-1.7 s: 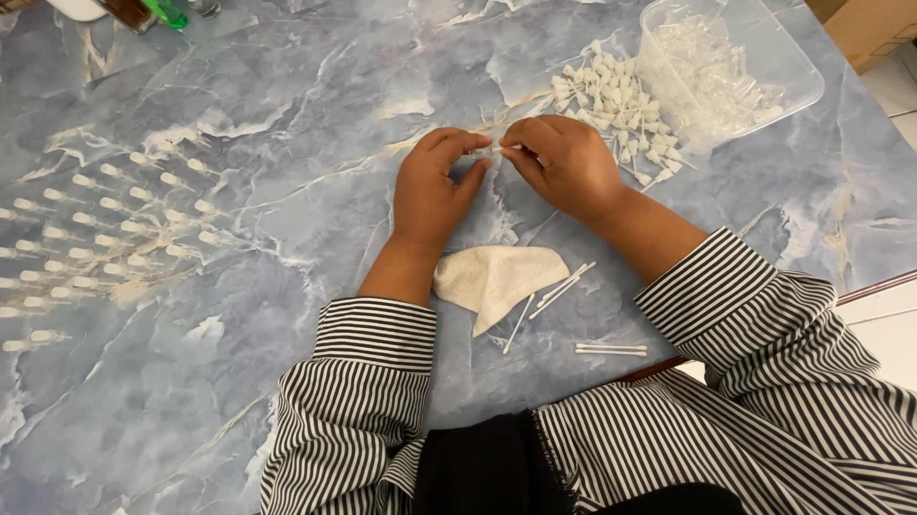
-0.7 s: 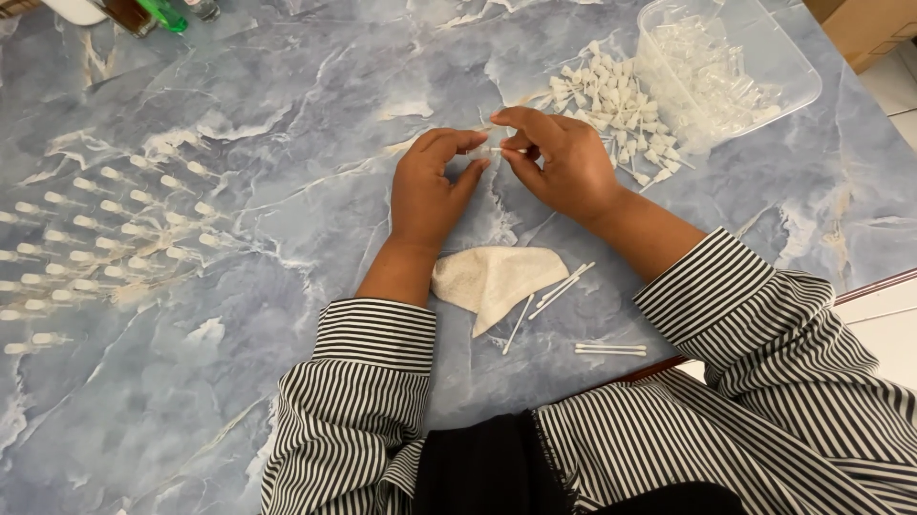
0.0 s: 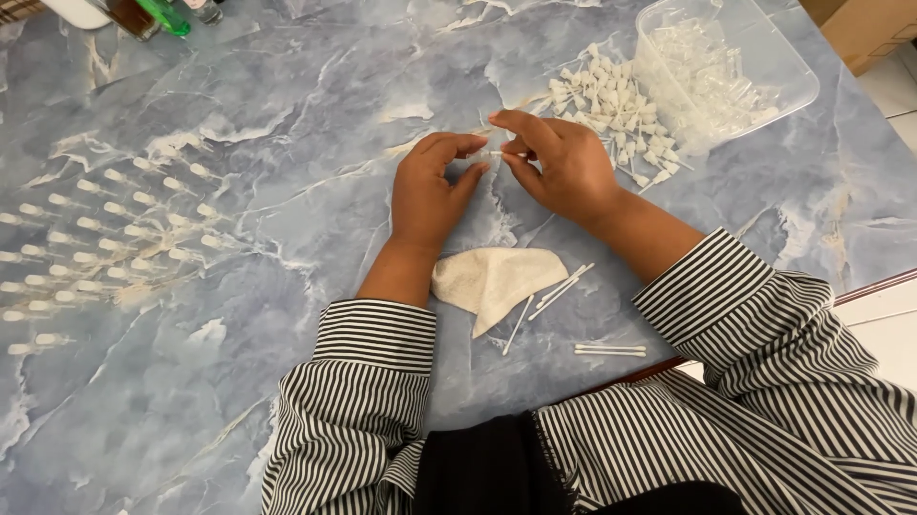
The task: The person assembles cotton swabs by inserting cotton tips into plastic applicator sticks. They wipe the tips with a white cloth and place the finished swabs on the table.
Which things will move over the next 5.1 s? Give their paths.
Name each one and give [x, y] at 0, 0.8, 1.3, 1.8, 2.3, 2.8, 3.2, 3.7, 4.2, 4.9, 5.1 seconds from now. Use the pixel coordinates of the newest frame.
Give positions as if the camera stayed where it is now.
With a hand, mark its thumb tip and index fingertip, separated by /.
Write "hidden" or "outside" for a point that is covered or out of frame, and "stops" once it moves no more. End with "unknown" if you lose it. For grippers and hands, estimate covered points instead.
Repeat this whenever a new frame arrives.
small clear vial: [480, 154] [475, 158] [463, 139] [467, 142] [471, 144] [475, 148] [487, 141] [487, 141] hidden hidden hidden
white cotton swab: [509, 154] [508, 155] [509, 165] [513, 251] [513, 251] [513, 251] [513, 251] [513, 251] hidden hidden hidden
left hand: [486, 160]/[483, 141] [483, 165]/[482, 143] [468, 150]/[463, 125] [475, 153]/[468, 132] [475, 153]/[473, 133] [474, 164]/[471, 136] [482, 172]/[469, 131] [454, 135]/[448, 122] [621, 99]/[649, 56] [615, 132]/[626, 82] [629, 130]/[629, 87]
right hand: [510, 148]/[495, 119] [509, 155]/[505, 109] [524, 162]/[509, 140] [483, 224]/[479, 217] [495, 183]/[479, 141] [496, 186]/[482, 147] [499, 185]/[481, 146] [583, 89]/[565, 80] [647, 74]/[628, 69] [643, 134]/[637, 125] [637, 133]/[628, 133]

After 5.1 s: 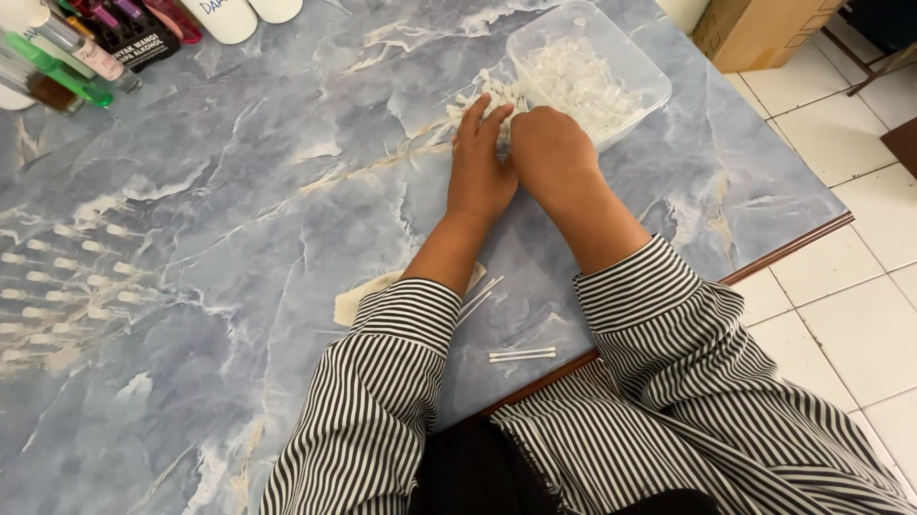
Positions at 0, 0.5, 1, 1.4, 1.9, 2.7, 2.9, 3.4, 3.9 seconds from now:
white cap with thin applicator stick: hidden hidden hidden [495, 120] [488, 116] [475, 106] [466, 111] [407, 192] [390, 206]
left hand: [521, 148]/[514, 110] [521, 143]/[520, 130] [511, 135]/[514, 117] [496, 141]/[505, 104] [495, 152]/[517, 115] [477, 111]/[468, 90] [467, 115]/[466, 102] [405, 194]/[407, 182] [386, 197]/[389, 199]
right hand: [534, 150]/[528, 150] [531, 136]/[529, 142] [521, 134]/[515, 129] [512, 137]/[507, 116] [517, 143]/[510, 124] [489, 107]/[484, 107] [476, 113]/[476, 111] [420, 190]/[430, 196] [409, 213]/[404, 210]

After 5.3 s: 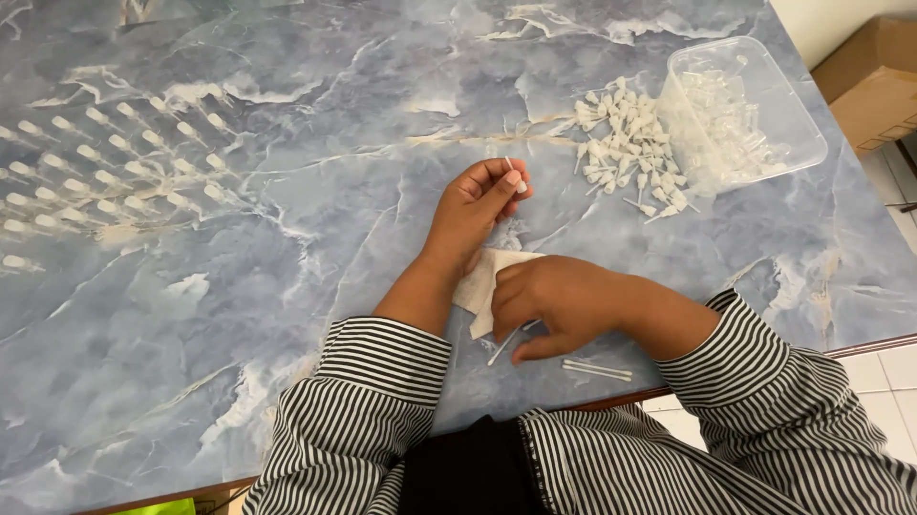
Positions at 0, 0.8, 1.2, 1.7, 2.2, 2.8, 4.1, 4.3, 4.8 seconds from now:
white cap with thin applicator stick: [517, 179] [516, 178] [513, 176] [513, 174] [516, 173] [531, 177] [536, 184] [537, 182] [530, 179]
white cloth: [483, 283] [489, 292] [493, 285] [512, 239] [565, 190] [550, 198] [541, 199] stops
left hand: [514, 172]/[521, 163] [515, 172]/[524, 162] [512, 173]/[521, 160] [516, 178]/[521, 165] [515, 178]/[523, 164] [534, 188]/[526, 170] [541, 193]/[534, 179] [541, 192]/[534, 178] [533, 185]/[531, 170]
right hand: [506, 360]/[495, 344] [496, 282]/[498, 273] [497, 266]/[499, 261] [542, 220]/[541, 218] [604, 158]/[605, 165] [548, 179]/[553, 179] [541, 179]/[560, 147] [546, 172]/[569, 143] [541, 181]/[556, 152]

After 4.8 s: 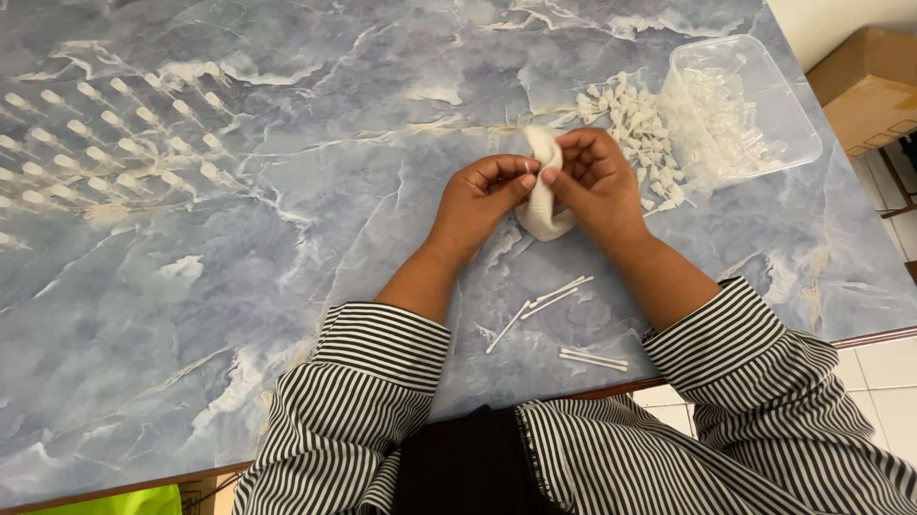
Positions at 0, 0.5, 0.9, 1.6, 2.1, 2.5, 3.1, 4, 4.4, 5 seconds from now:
small clear vial: [509, 119] [509, 119] [509, 119] [509, 119] [509, 119] [509, 119] [509, 119] [509, 119] [509, 119] [496, 146]
white cotton swab: hidden [549, 195] [545, 192] [530, 172] [539, 172] [539, 171] [513, 291] [508, 301] stops
white cap with thin applicator stick: [534, 169] [503, 154] [478, 139] [497, 153] [505, 159] [505, 158] [488, 139] [500, 142] [508, 120] [502, 127]
white cloth: [543, 189] [486, 239] [499, 256] stops
left hand: [537, 175]/[536, 160] [508, 157]/[503, 145] [480, 141]/[478, 130] [497, 150]/[495, 145] [511, 159]/[507, 153] [512, 158]/[507, 151] [483, 143]/[479, 136] [496, 142]/[494, 136] [502, 165]/[490, 111] [489, 163]/[499, 136]
right hand: [545, 172]/[560, 144] [500, 273]/[487, 263] [546, 191]/[548, 180] [538, 172]/[542, 178] [545, 171]/[544, 169] [546, 173]/[551, 164] [510, 292]/[505, 287] [506, 148]/[508, 132] [514, 118]/[513, 107] [508, 131]/[505, 120]

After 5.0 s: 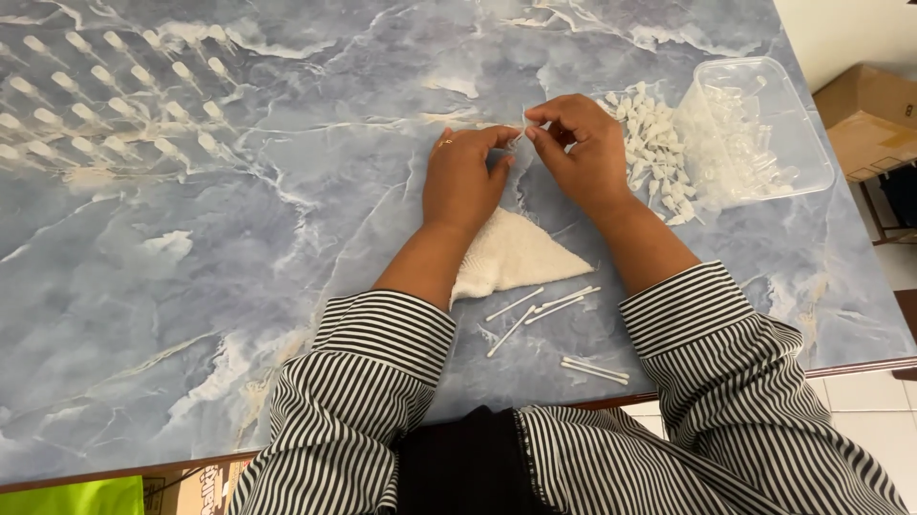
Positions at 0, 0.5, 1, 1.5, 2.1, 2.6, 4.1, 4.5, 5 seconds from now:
small clear vial: [513, 143] [509, 148] [508, 148] [534, 134] [519, 130] [526, 138] [520, 130] [522, 141] [519, 138]
white cap with thin applicator stick: [524, 123] [512, 137] [511, 135] [542, 117] [534, 113] [539, 119] [542, 123] [526, 124] [526, 121]
left hand: [506, 159]/[519, 133] [511, 162]/[514, 142] [511, 158]/[509, 142] [523, 144]/[533, 133] [517, 140]/[513, 125] [527, 149]/[522, 136] [520, 140]/[515, 118] [526, 152]/[527, 134] [521, 144]/[520, 123]
right hand: [530, 128]/[528, 116] [513, 140]/[513, 135] [517, 159]/[508, 131] [533, 138]/[544, 94] [527, 139]/[542, 95] [533, 138]/[544, 97] [547, 123]/[547, 117] [530, 136]/[531, 114] [527, 138]/[528, 120]

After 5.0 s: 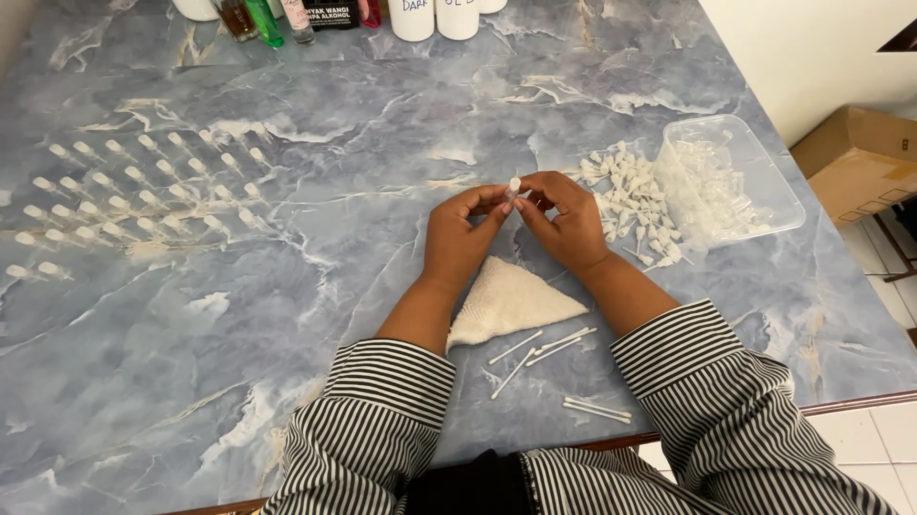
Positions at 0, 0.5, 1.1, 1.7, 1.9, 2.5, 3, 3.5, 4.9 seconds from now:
right hand: [517, 198]/[517, 184] [519, 197]/[518, 186] [518, 194]/[516, 185] [519, 200]/[517, 183] [519, 202]/[519, 167] [518, 203]/[521, 167] [518, 202]/[521, 171] [517, 206]/[519, 175] [514, 197]/[518, 164]

